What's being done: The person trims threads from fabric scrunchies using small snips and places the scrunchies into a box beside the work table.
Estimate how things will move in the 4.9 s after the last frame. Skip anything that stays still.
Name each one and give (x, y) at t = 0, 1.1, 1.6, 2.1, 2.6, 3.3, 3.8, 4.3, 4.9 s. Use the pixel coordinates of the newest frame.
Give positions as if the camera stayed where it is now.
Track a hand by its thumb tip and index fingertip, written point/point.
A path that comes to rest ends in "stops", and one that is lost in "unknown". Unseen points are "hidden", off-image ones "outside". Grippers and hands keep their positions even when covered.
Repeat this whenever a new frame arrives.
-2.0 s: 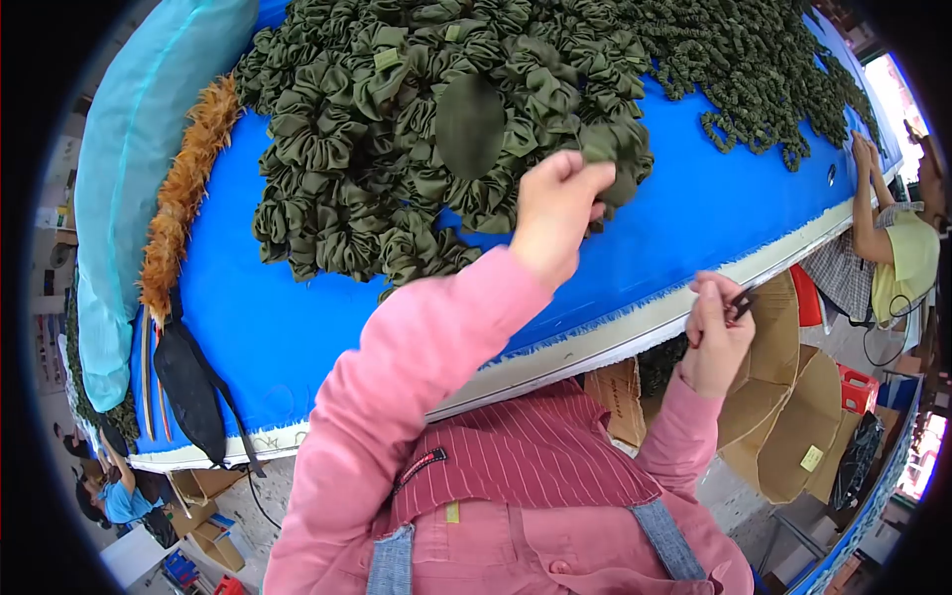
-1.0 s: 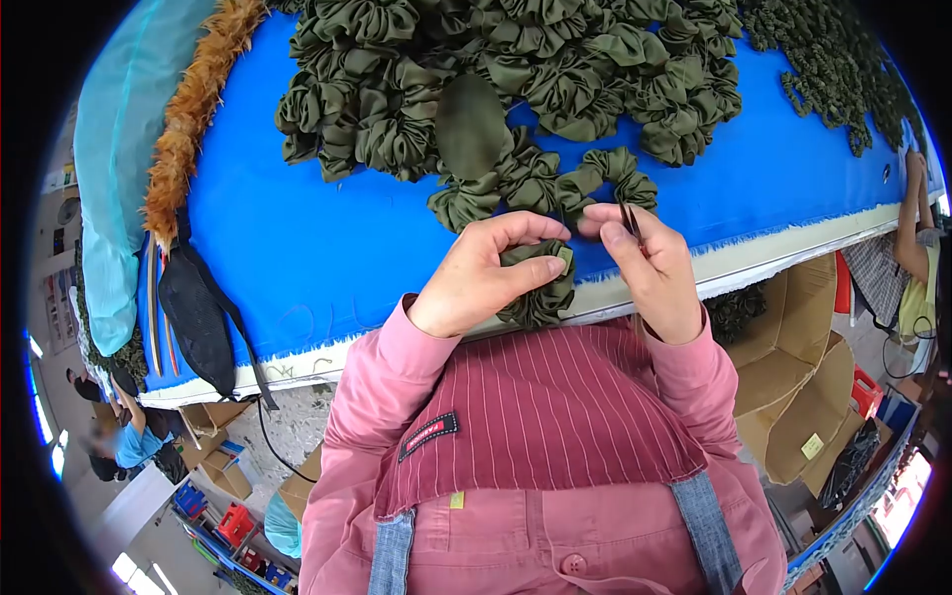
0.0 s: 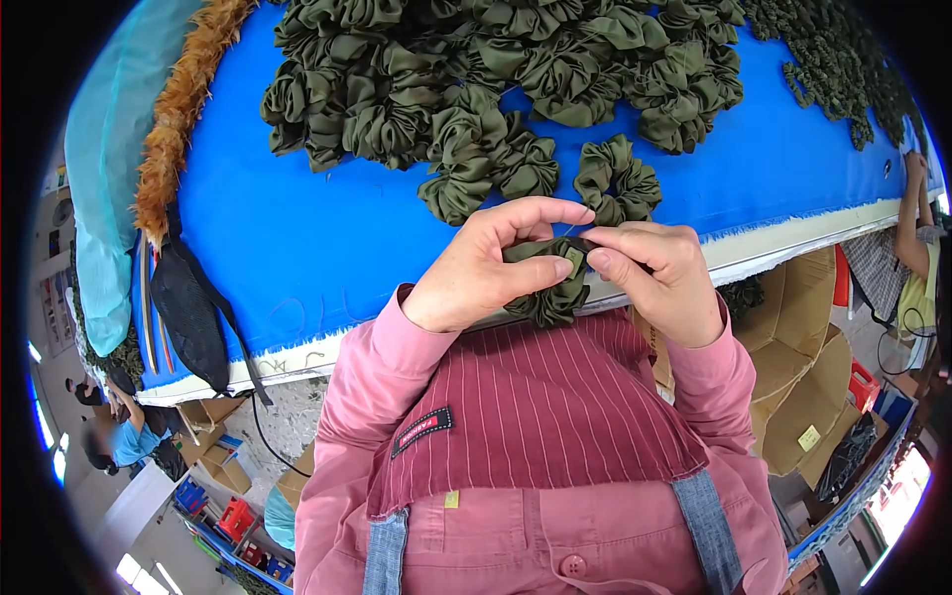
red-handled thread snips: (591, 245) (592, 246) (647, 257) (667, 220) (644, 229) (607, 243) (608, 241) (626, 234) (682, 226)
olive green scrunchie: (549, 280) (555, 283) (574, 253) (597, 239) (585, 250) (567, 264) (570, 265) (579, 263) (616, 275)
left hand: (562, 272)/(583, 219) (569, 277)/(592, 222) (574, 256)/(587, 194) (555, 240)/(557, 201) (554, 225)/(561, 206) (558, 233)/(571, 224) (564, 235)/(578, 226) (568, 237)/(583, 230) (554, 210)/(567, 183)
right hand: (595, 260)/(588, 241) (601, 257)/(597, 250) (601, 259)/(600, 224) (622, 232)/(629, 198) (629, 245)/(647, 195) (595, 263)/(609, 219) (595, 261)/(609, 218) (601, 258)/(620, 212) (656, 278)/(627, 209)

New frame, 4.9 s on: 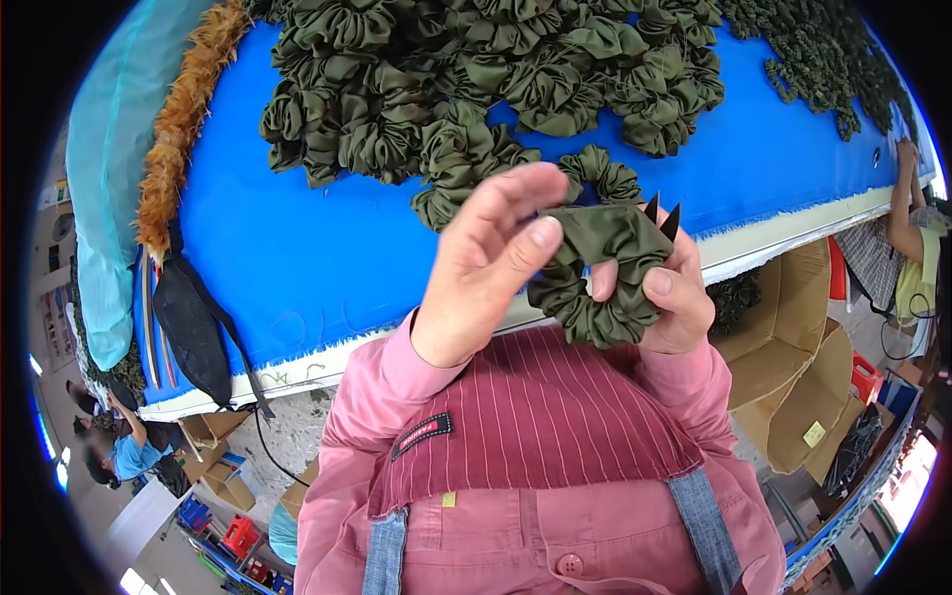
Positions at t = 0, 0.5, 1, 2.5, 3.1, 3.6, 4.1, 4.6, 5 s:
red-handled thread snips: (662, 223) (647, 233) (726, 301) (656, 238) (606, 228) (583, 237) (583, 234) (584, 233) (632, 216)
olive green scrunchie: (599, 274) (581, 262) (583, 294) hidden hidden hidden hidden hidden hidden
olive green scrunchie: (599, 176) (599, 176) (599, 176) (590, 216) (579, 209) (580, 190) (587, 192) (590, 192) (591, 207)
left hand: (536, 215)/(549, 189) (556, 224)/(566, 190) (501, 284)/(514, 255) (546, 238)/(545, 241) (530, 207)/(536, 209) (546, 218)/(545, 214) (558, 228)/(555, 221) (562, 239)/(560, 229) (559, 246)/(557, 243)
right hand: (638, 274)/(608, 211) (645, 271)/(620, 204) (697, 337)/(696, 249) (636, 240)/(623, 208) (600, 248)/(614, 198) (581, 262)/(597, 220) (587, 259)/(601, 220) (597, 257)/(603, 222) (609, 229)/(608, 194)

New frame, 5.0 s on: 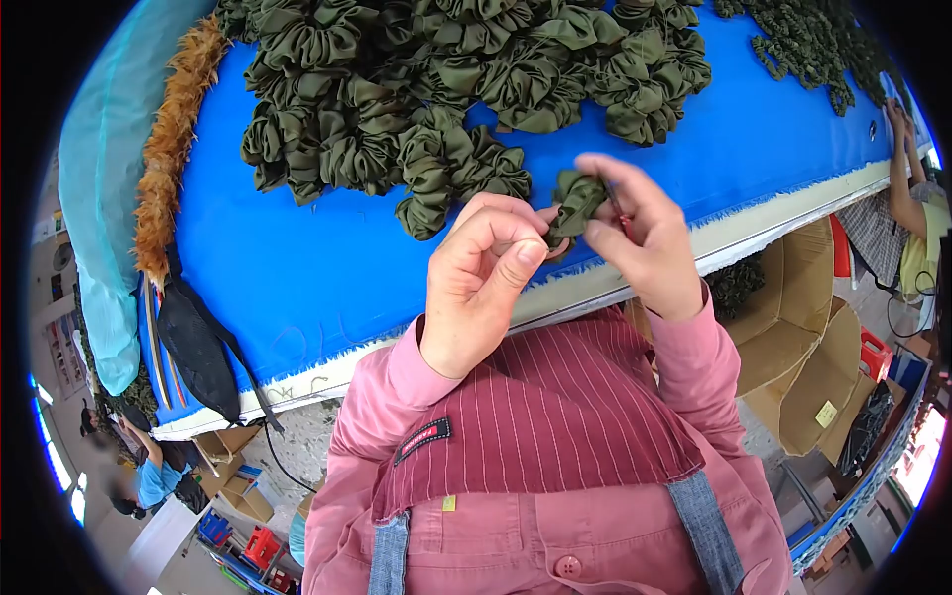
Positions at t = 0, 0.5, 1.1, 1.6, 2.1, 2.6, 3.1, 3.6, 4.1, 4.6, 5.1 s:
red-handled thread snips: (619, 211) (573, 237) (599, 234) (631, 241) (639, 206) (628, 182) (562, 232) (565, 232) (597, 249) (627, 265) (654, 281)
olive green scrunchie: (574, 205) (525, 269) (531, 312) (561, 294) (560, 242) (560, 250) (544, 250) (543, 253) (564, 246) (565, 228) (592, 316)
left hand: (542, 249)/(540, 247) (449, 272)/(415, 180) (499, 233)/(500, 207) (528, 335)/(555, 312) (532, 237)/(543, 212) (541, 245)/(541, 210) (529, 233)/(525, 200) (530, 240)/(536, 215) (531, 243)/(537, 217) (518, 260)/(495, 187) (554, 337)/(562, 258)
right hand: (596, 226)/(592, 190) (557, 258)/(532, 231) (567, 263)/(556, 224) (599, 268)/(594, 238) (587, 226)/(585, 199) (598, 194)/(592, 192) (563, 254)/(568, 196) (566, 256)/(569, 206) (601, 234)/(618, 191) (563, 261)/(578, 204) (594, 334)/(585, 279)

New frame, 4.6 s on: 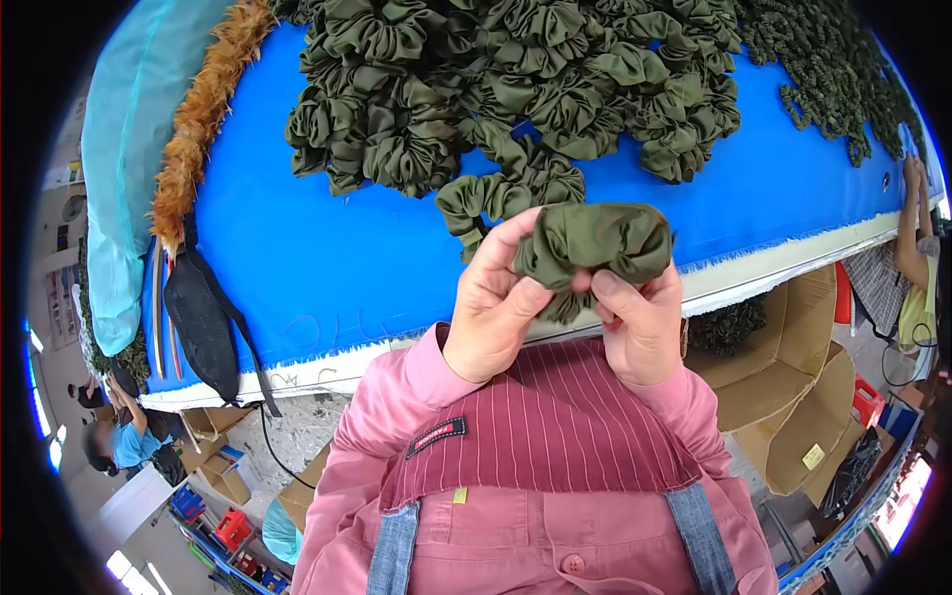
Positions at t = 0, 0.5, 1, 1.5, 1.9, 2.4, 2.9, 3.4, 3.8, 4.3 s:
red-handled thread snips: (652, 294) (673, 311) (810, 354) (574, 252) (595, 231) (600, 237) (620, 246) (662, 217) (573, 250) (561, 247)
olive green scrunchie: (592, 253) (605, 339) (755, 332) hidden hidden hidden hidden hidden hidden hidden
olive green scrunchie: (480, 207) (480, 207) (494, 232) (458, 258) (505, 253) (517, 241) (530, 262) (529, 262) (522, 270) (518, 275)
left hand: (555, 278)/(539, 206) (576, 353)/(591, 281) (494, 225)/(482, 175) (415, 249)/(412, 239) (449, 241)/(448, 213) (477, 224)/(477, 189) (502, 239)/(508, 216) (507, 243)/(513, 222) (515, 246)/(519, 223) (523, 249)/(530, 228)
right hand: (594, 284)/(612, 233) (613, 354)/(610, 303) (793, 335)/(801, 328) (528, 283)/(531, 237) (530, 266)/(540, 207) (546, 277)/(548, 224) (562, 272)/(560, 235) (602, 233)/(598, 205) (564, 278)/(578, 234) (558, 272)/(569, 235)

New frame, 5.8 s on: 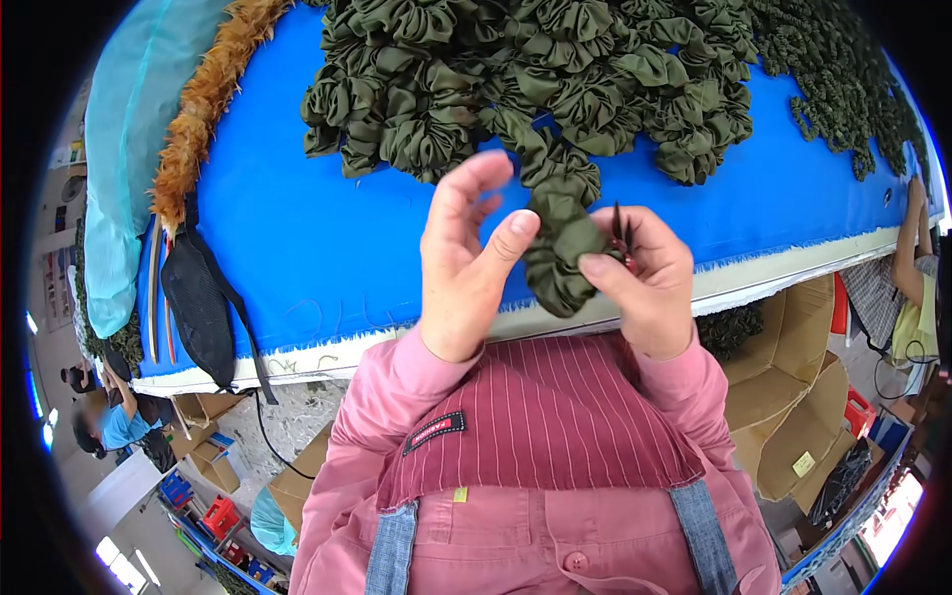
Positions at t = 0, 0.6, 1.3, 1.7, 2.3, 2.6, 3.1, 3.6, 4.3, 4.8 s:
red-handled thread snips: (622, 242) (613, 235) (603, 227) (631, 218) (612, 232) (645, 215) (673, 246) (645, 217) (598, 246) (604, 237)
olive green scrunchie: (564, 253) (543, 249) (545, 264) (551, 265) (553, 269) (556, 267) (564, 266) (552, 261) (535, 261) (540, 259)
left hand: (523, 208)/(504, 167) (550, 243)/(552, 207) (553, 251)/(567, 216) (556, 253)/(568, 216) (548, 252)/(569, 220) (554, 249)/(573, 221) (561, 251)/(566, 229) (559, 253)/(560, 225) (562, 247)/(558, 219) (565, 247)/(560, 219)
right hand: (580, 266)/(584, 222) (620, 246)/(628, 198) (593, 251)/(600, 211) (622, 238)/(623, 202) (603, 250)/(608, 216) (612, 244)/(613, 214) (620, 244)/(623, 248) (608, 238)/(608, 213) (574, 262)/(597, 222) (585, 263)/(603, 229)

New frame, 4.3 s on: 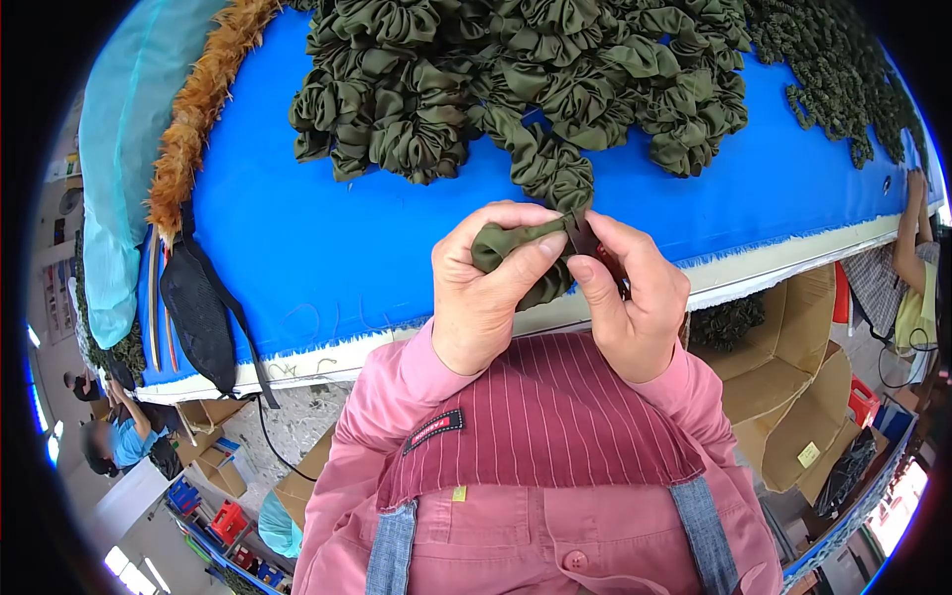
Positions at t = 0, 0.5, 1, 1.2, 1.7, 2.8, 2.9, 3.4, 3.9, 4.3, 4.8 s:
red-handled thread snips: (589, 242) (595, 234) (614, 243) (652, 230) (637, 284) (712, 147) (714, 173) (666, 206) (603, 249) (620, 239) (620, 250)
olive green scrunchie: (525, 260) (530, 258) (543, 246) (577, 205) (580, 309) hidden hidden hidden hidden hidden hidden
olive green scrunchie: (683, 144) (683, 144) (683, 144) (683, 144) (683, 144) (679, 143) (669, 180) (535, 269) (529, 273) (543, 278) (532, 269)
left hand: (552, 245)/(547, 216) (554, 245)/(549, 216) (527, 228)/(519, 172) (545, 226)/(522, 167) (563, 310)/(568, 221) (522, 222)/(511, 200) (539, 236)/(534, 209) (549, 253)/(545, 217) (528, 262)/(535, 239) (535, 257)/(539, 245) (506, 233)/(512, 231)
right hand: (565, 260)/(587, 219) (577, 261)/(595, 225) (594, 250)/(612, 203) (596, 235)/(610, 200) (598, 336)/(590, 260) (707, 151)/(711, 115) (693, 177)/(695, 148) (562, 284)/(573, 248) (564, 255)/(563, 242) (574, 240)/(575, 235) (573, 246)/(582, 220)

